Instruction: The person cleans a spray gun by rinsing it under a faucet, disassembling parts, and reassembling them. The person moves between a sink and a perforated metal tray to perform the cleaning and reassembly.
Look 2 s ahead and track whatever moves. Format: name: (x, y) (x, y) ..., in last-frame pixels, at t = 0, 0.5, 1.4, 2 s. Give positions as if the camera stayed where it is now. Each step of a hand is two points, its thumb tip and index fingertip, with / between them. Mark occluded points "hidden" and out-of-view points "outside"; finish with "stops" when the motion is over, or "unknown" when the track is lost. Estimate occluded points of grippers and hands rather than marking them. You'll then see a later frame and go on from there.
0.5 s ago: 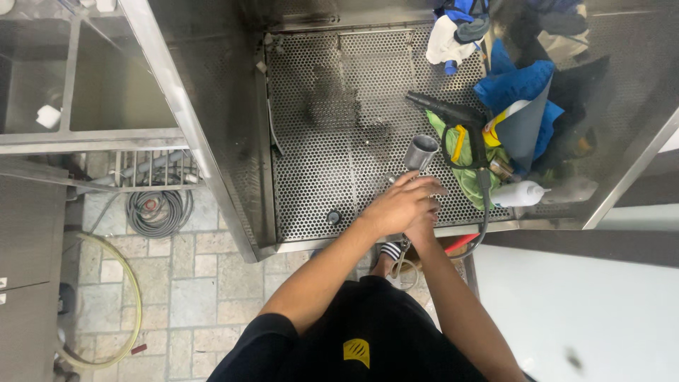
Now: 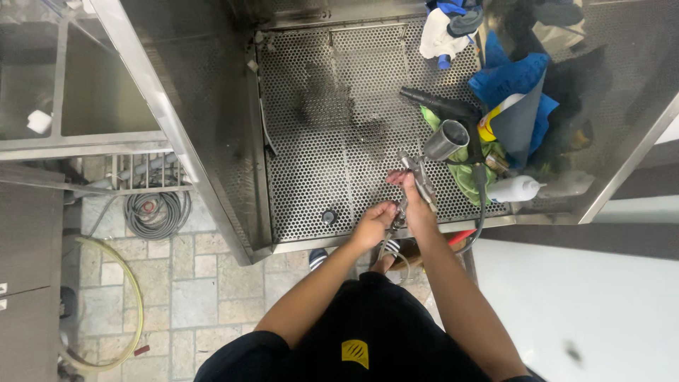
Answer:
left hand: (397, 203)/(403, 207) (391, 204)/(397, 208) (396, 212)/(399, 207) (400, 217)/(405, 216)
right hand: (409, 173)/(393, 176) (398, 170)/(387, 185) (405, 170)/(400, 188) (426, 173)/(404, 184)

